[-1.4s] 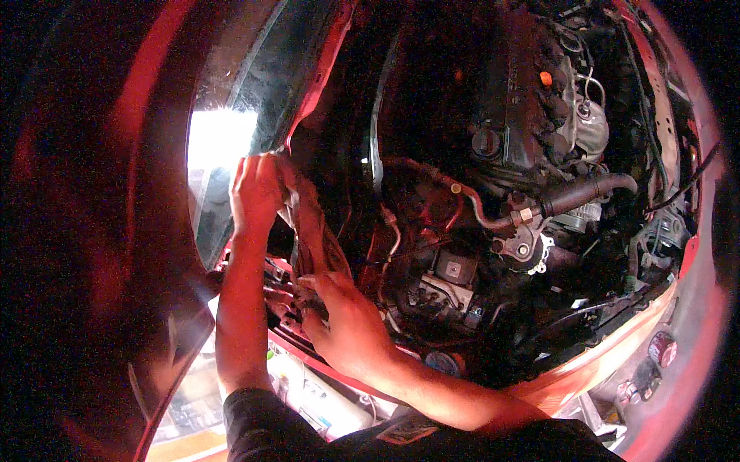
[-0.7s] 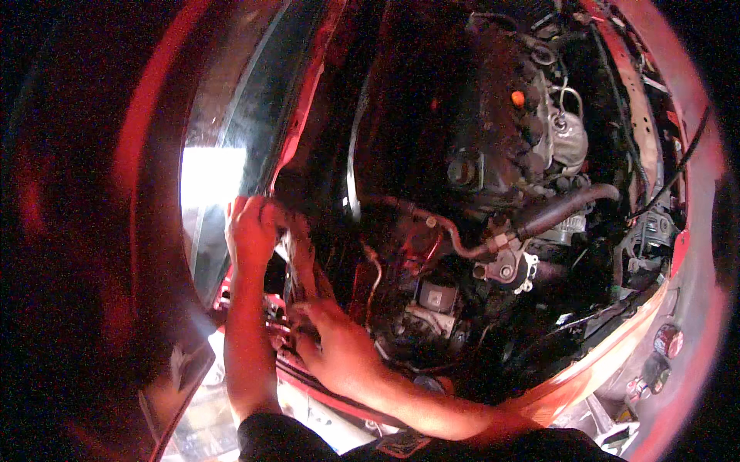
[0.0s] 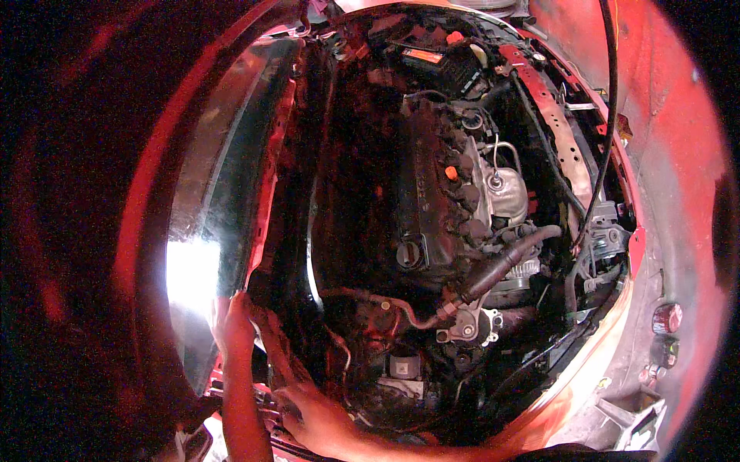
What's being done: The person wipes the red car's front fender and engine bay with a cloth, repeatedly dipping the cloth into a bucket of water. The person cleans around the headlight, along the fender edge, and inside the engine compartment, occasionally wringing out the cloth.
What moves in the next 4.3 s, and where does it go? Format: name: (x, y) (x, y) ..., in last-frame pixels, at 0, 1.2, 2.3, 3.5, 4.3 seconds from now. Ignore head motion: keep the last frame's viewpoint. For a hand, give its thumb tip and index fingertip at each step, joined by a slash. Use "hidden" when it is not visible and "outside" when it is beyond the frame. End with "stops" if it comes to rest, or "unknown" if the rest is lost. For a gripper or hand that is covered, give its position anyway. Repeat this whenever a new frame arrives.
grey cleaning cloth: (275, 343) (288, 323) (283, 342) (275, 364) hidden
left hand: (242, 305)/(241, 294) (246, 276)/(245, 271) (241, 303)/(241, 296) (243, 337)/(238, 333) unknown
right hand: (286, 411)/(280, 398) (292, 398)/(289, 365) (289, 405)/(284, 382) (287, 395)/(283, 383) unknown

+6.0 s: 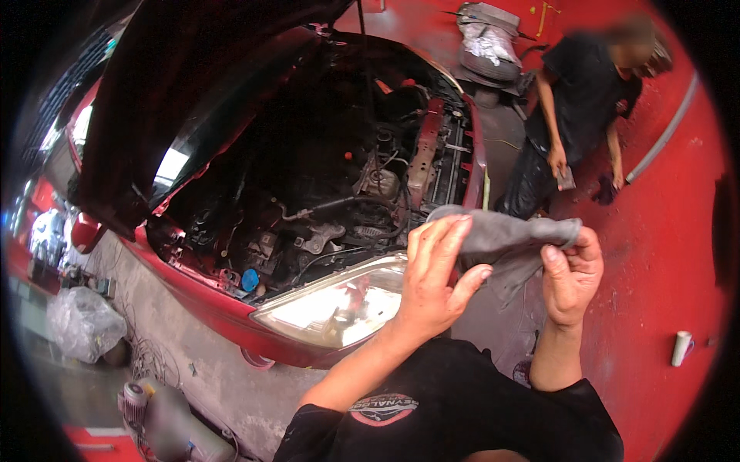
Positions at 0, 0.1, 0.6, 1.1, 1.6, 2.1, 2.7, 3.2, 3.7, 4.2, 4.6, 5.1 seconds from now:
grey cleaning cloth: (509, 245) (510, 239) (390, 249) (479, 239) (553, 278) (567, 206) (552, 137) (425, 81) (324, 85) (229, 107) (230, 108) (226, 118)
left hand: (476, 262)/(468, 228) (484, 246)/(483, 219) (474, 231)/(483, 211) (479, 256)/(480, 233) (398, 251)/(391, 227) (385, 235)/(368, 227) (390, 233)/(374, 231) (372, 237)/(354, 233) (302, 277)/(280, 286) (307, 278)/(283, 288) stops
right hand: (550, 256)/(558, 232) (531, 241)/(534, 220) (520, 258)/(538, 214) (459, 268)/(488, 236) (600, 239)/(608, 227) (612, 176)/(608, 174) (580, 87)/(574, 86) (433, 24)/(423, 25) (281, 64)/(272, 61) (220, 145)/(216, 146) (217, 149)/(216, 147) (200, 163)/(198, 165)

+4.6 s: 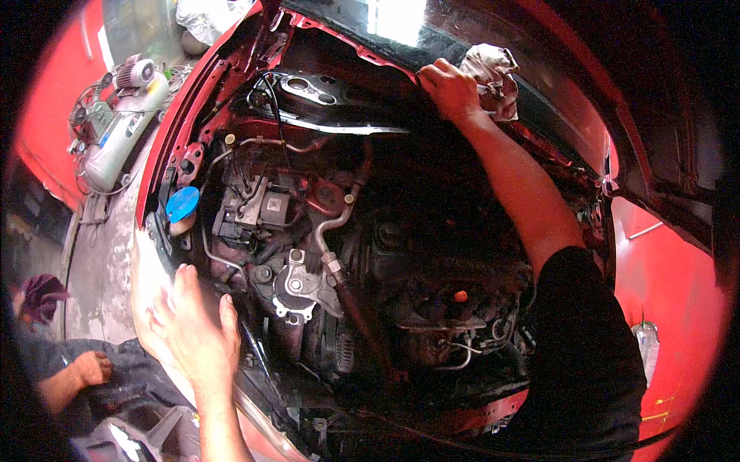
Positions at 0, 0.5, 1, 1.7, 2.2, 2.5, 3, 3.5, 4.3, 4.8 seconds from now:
grey cleaning cloth: (493, 79) (476, 76) (487, 78) (497, 80) (504, 85) (510, 91) (500, 111) (500, 121) (558, 149) (579, 398)
left hand: (221, 304)/(184, 267) (220, 303)/(186, 269) (215, 308)/(186, 271) (209, 307)/(185, 270) (207, 306)/(185, 269) (206, 306)/(182, 270) (205, 305)/(182, 268) (205, 304)/(183, 266) (218, 293)/(196, 260) (211, 283)/(191, 255)
right hand: (422, 77)/(425, 75) (392, 56)/(388, 54) (430, 91)/(406, 66) (473, 107)/(447, 87) (481, 124)/(458, 90) (482, 113)/(468, 99) (490, 119)/(484, 102) (502, 122)/(487, 105) (613, 134)/(622, 115) (611, 382)/(615, 366)

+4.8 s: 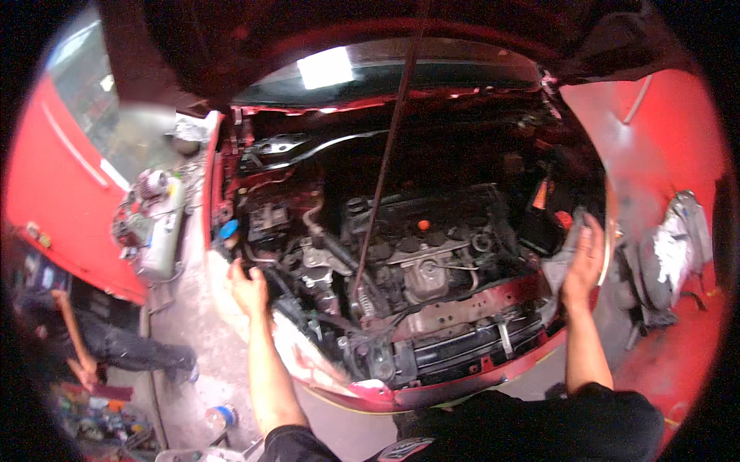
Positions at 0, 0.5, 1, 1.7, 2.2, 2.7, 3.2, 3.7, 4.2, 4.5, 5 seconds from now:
grey cleaning cloth: (561, 266) (563, 294) (582, 301) (409, 350) (343, 363) (442, 208) (357, 113) (361, 91) (366, 124) (370, 84) (364, 126)
left hand: (253, 268)/(239, 258) (467, 353)/(455, 335) (546, 333)/(533, 331) (330, 455)/(273, 417) (212, 367)/(203, 333) (442, 200)/(434, 202) (366, 69)/(368, 64) (403, 88)/(400, 87) (402, 90)/(398, 84) (414, 88)/(412, 82) (407, 86)/(403, 83)
right hand: (584, 236)/(585, 221) (616, 235)/(619, 215) (627, 225)/(610, 205) (529, 237)/(508, 228) (473, 224)/(458, 226) (375, 232)/(372, 232) (376, 270)/(375, 263) (388, 264)/(387, 260) (381, 263)/(380, 259) stops

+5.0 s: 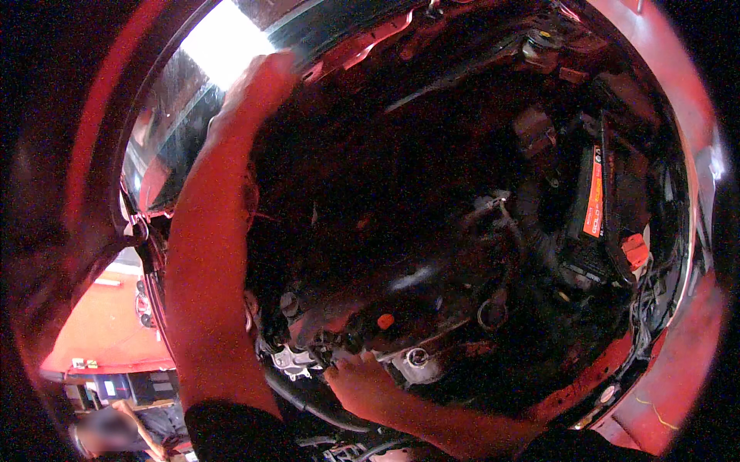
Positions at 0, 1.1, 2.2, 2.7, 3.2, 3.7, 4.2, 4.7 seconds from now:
grey cleaning cloth: (250, 185) (255, 178) (285, 172) (294, 266) (347, 295) (355, 307) (359, 309) hidden
left hand: (284, 75)/(280, 72) (250, 104)/(245, 106) (259, 177)/(255, 178) (285, 328)/(250, 293) (410, 446)/(382, 434) (390, 456)/(358, 447) (370, 459)/(345, 451) (369, 458)/(346, 450)
right hand: (340, 385)/(338, 376) (332, 386)/(331, 378) (362, 369)/(352, 350) (371, 269)/(337, 271) (365, 262)/(345, 254) (359, 267)/(341, 259) (359, 269)/(344, 262) unknown

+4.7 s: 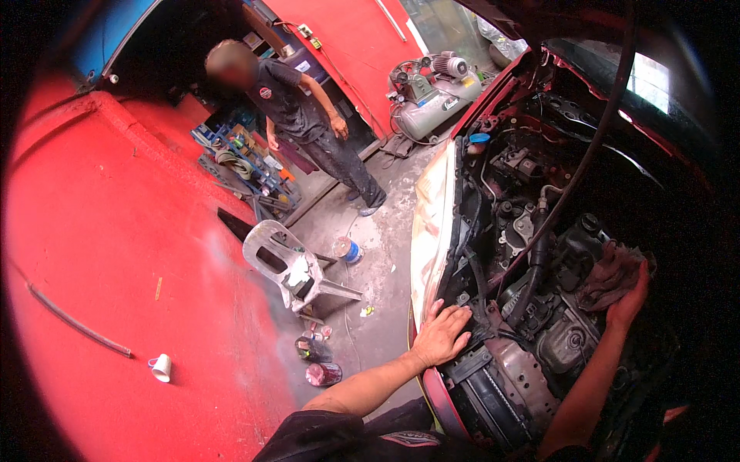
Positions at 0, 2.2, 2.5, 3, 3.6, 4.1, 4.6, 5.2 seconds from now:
grey cleaning cloth: hidden (610, 275) (609, 276) (611, 269) (615, 289) outside (361, 311) (323, 227)

